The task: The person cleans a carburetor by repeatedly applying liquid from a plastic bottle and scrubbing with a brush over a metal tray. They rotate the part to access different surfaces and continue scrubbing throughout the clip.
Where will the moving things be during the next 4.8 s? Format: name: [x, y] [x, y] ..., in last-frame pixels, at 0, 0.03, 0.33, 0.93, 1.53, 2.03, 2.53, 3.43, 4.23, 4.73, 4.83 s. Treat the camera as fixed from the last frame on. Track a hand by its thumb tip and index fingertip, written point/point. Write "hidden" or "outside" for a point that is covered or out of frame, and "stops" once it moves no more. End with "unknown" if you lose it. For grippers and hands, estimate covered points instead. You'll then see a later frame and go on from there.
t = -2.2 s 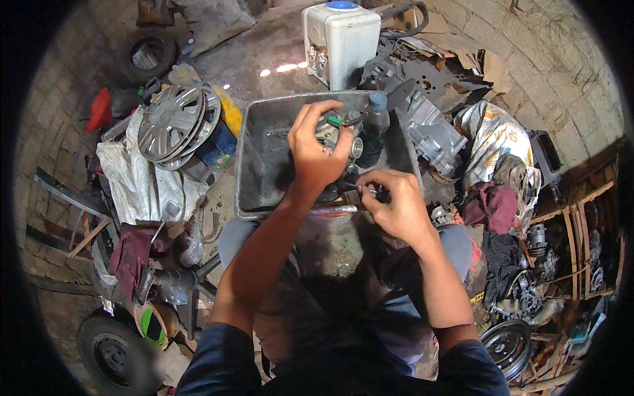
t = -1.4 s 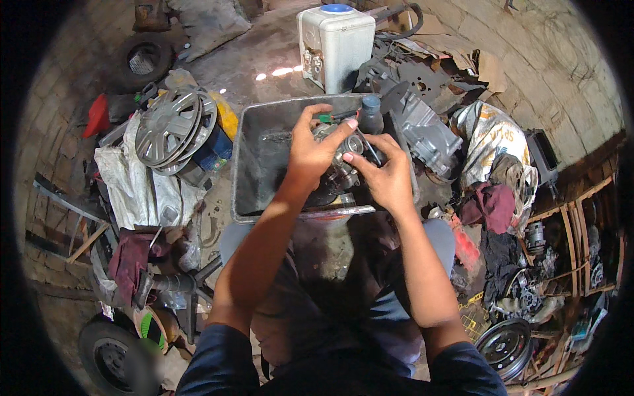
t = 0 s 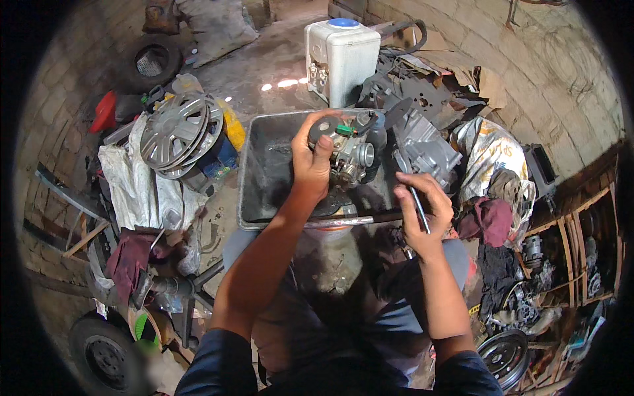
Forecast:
metal carburetor with green connector: [345, 150] [345, 150] [344, 150] [344, 153] [336, 149] [341, 152] [343, 157] [343, 159] [338, 150] [330, 151] [328, 150]
thin metal screwdriver: [414, 198] [420, 197] [398, 203] [385, 196] [382, 194] [382, 195] [386, 184] [386, 180] [421, 168] [387, 177] [379, 179]
left hand: [324, 136]/[337, 114] [325, 136]/[338, 115] [326, 132]/[337, 114] [334, 137]/[339, 118] [323, 124]/[330, 114] [335, 124]/[341, 118] [342, 127]/[345, 126] [346, 129]/[345, 129] [318, 122]/[330, 116] [315, 126]/[326, 119] [312, 125]/[322, 119]
right hand: [395, 190]/[398, 171] [399, 190]/[399, 177] [388, 194]/[385, 185] [365, 186]/[360, 199] [368, 189]/[368, 179] [367, 187]/[365, 179] [369, 181]/[365, 178] [370, 175]/[365, 176] [408, 162]/[406, 162] [384, 182]/[387, 174] [389, 188]/[394, 177]

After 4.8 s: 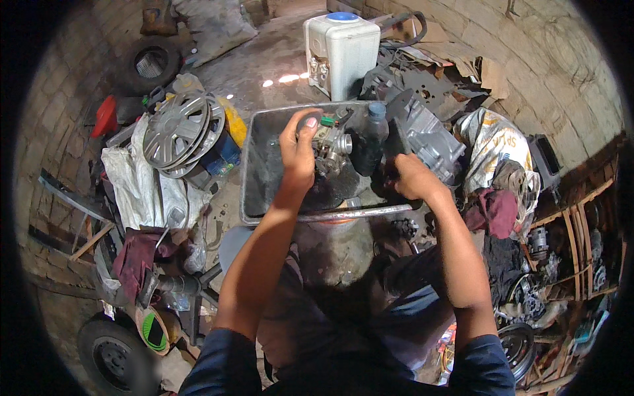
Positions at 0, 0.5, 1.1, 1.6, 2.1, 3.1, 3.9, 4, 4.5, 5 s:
metal carburetor with green connector: [328, 145] [320, 138] [314, 141] [311, 141] [310, 141] [304, 144] [308, 141] [309, 140] [307, 144] [306, 144]
plastic bottle with blue cap: [371, 139] [364, 137] [383, 215] [390, 238] [386, 231] [372, 133] [404, 205] [404, 214] [406, 230] [400, 236]
thin metal screwdriver: [381, 172] [336, 186] stops
left hand: [311, 120]/[321, 113] [295, 118]/[308, 106] [287, 120]/[303, 108] [284, 121]/[297, 106] [285, 122]/[301, 109] [277, 125]/[294, 115] [278, 112]/[295, 105] stops
right hand: [391, 181]/[396, 169] [356, 147]/[373, 122] [379, 205]/[389, 171] [361, 204]/[376, 182] [360, 202]/[370, 178] [370, 133]/[390, 108] [374, 182]/[378, 169] [367, 184]/[372, 183] [362, 192]/[367, 194] [355, 199]/[360, 201]

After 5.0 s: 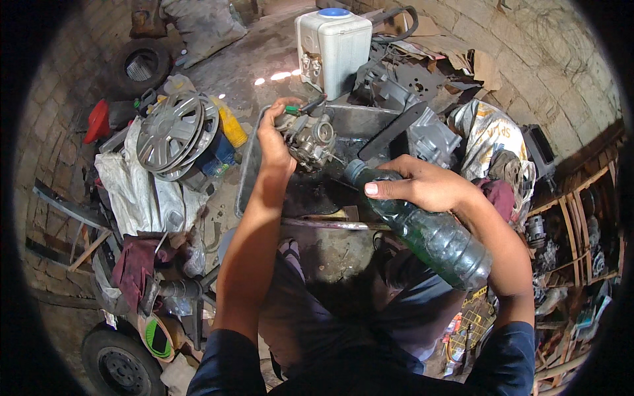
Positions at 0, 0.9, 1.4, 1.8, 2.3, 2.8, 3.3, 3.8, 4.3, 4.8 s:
metal carburetor with green connector: [308, 139] [306, 138] [306, 137] [305, 140] [308, 146] [303, 141] [304, 141] [267, 133] [284, 136] [296, 140]
plastic bottle with blue cap: [421, 225] [426, 224] [423, 216] [394, 136] [392, 143] [401, 124] stops
wooden-handled paintbrush: [340, 213] [340, 213] [340, 213] [340, 213] [340, 213] [340, 213] [336, 213] [397, 131] [376, 162] [398, 156]
left hand: [277, 106]/[296, 100] [273, 107]/[292, 99] [274, 107]/[292, 99] [276, 111]/[291, 104] [282, 118]/[301, 113] [273, 115]/[290, 109] [274, 113]/[291, 107] [228, 113]/[244, 103] [244, 102]/[273, 98] [261, 106]/[287, 105]
right hand: [364, 191]/[366, 194] [369, 194]/[372, 191] [374, 183]/[383, 166] [381, 119]/[403, 102] [381, 133]/[399, 113] [352, 199]/[347, 193] [349, 210]/[344, 208] [369, 159]/[370, 143] [357, 171]/[363, 164] [373, 171]/[372, 158]

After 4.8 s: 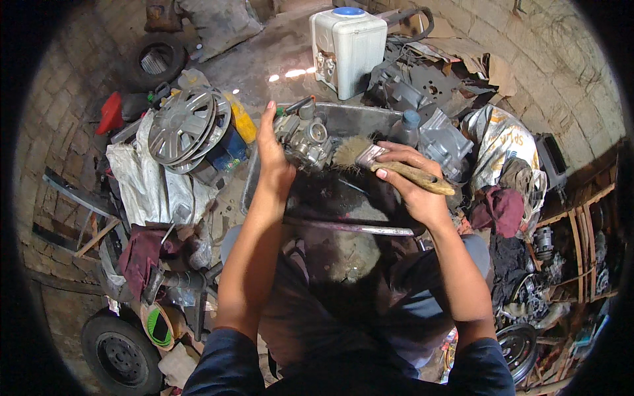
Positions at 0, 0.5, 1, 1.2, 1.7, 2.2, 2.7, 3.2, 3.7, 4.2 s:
metal carburetor with green connector: [305, 140] [321, 146] [320, 146] [319, 145] [317, 146] [313, 148] [319, 143] [321, 145] [325, 142] [330, 143]
wooden-handled paintbrush: [392, 165] [396, 170] [403, 154] [392, 158] [401, 153] [405, 155] [384, 194] [404, 175] [397, 170] [386, 182]
left hand: [271, 104]/[297, 104] [293, 108]/[314, 118] [292, 111]/[309, 116] [291, 112]/[308, 115] [284, 112]/[305, 110] [278, 112]/[298, 113] [292, 113]/[303, 119] [290, 118]/[301, 122] [291, 117]/[300, 124] [298, 118]/[307, 124]
right hand: [380, 175]/[380, 161] [375, 173]/[375, 166] [383, 153]/[385, 149] [375, 155]/[375, 150] [389, 149]/[390, 143] [394, 160]/[393, 147] [364, 198]/[363, 194] [391, 177]/[385, 167] [380, 181]/[371, 172] [371, 185]/[361, 175]

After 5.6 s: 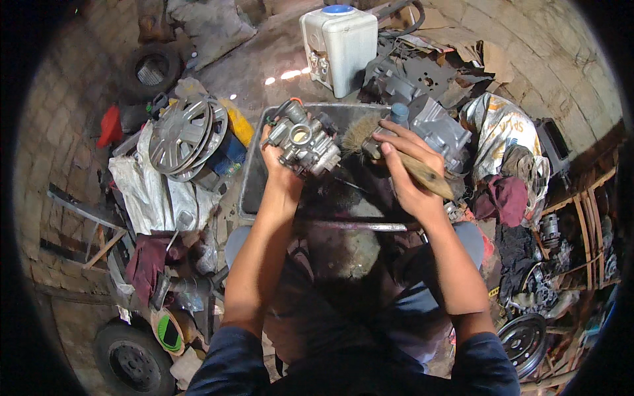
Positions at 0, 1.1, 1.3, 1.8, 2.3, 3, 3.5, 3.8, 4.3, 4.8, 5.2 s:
metal carburetor with green connector: [303, 142] [306, 143] [299, 145] [297, 148] [297, 153] [310, 146] [313, 146] [314, 145] [314, 141] [305, 140] [303, 145]
wooden-handled paintbrush: [396, 157] [381, 185] [384, 186] [391, 161] [388, 166] [383, 157] [389, 157] [380, 157] [385, 161] [380, 163] [373, 166]
left hand: [271, 122]/[297, 109] [273, 121]/[304, 111] [274, 122]/[303, 113] [263, 123]/[289, 113] [262, 117]/[282, 116] [281, 119]/[296, 115] [282, 123]/[296, 119] [281, 122]/[296, 119] [282, 110]/[314, 110] [275, 118]/[298, 112] [269, 128]/[290, 122]
right hand: [387, 150]/[378, 142] [361, 186]/[357, 171] [367, 177]/[365, 162] [373, 160]/[374, 151] [374, 170]/[370, 152] [370, 163]/[368, 152] [369, 155]/[369, 149] [363, 159]/[367, 152] [365, 158]/[368, 148] [366, 159]/[368, 150] [352, 168]/[354, 154]

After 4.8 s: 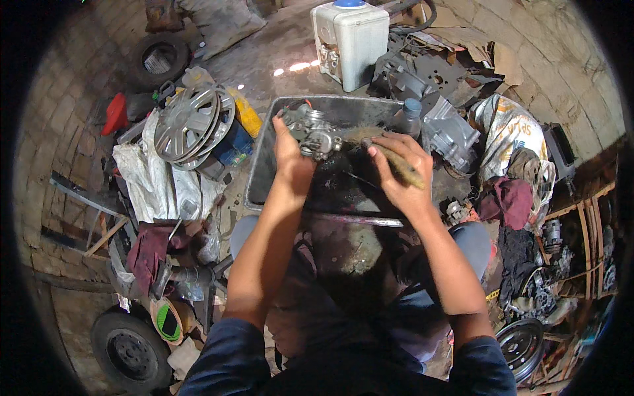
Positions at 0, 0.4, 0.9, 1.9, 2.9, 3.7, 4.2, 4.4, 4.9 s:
metal carburetor with green connector: [311, 134] [309, 139] [306, 134] [320, 138] [331, 148] [321, 145] [321, 131] [316, 132] [324, 126]
wooden-handled paintbrush: [387, 158] [380, 161] [380, 170] [392, 160] [422, 148] [374, 176] [374, 165] [367, 171] [371, 166]
left hand: [281, 111]/[305, 105] [274, 121]/[295, 115] [269, 120]/[299, 108] [285, 104]/[311, 102] [309, 106]/[328, 110] [277, 103]/[307, 102] [271, 94]/[316, 94] [302, 120]/[324, 111] [269, 112]/[332, 95]
right hand: [374, 153]/[376, 144] [359, 163]/[361, 148] [357, 164]/[361, 153] [379, 158]/[378, 149] [405, 141]/[404, 136] [342, 182]/[356, 153] [333, 166]/[348, 133] [330, 168]/[355, 125] [335, 156]/[360, 126]

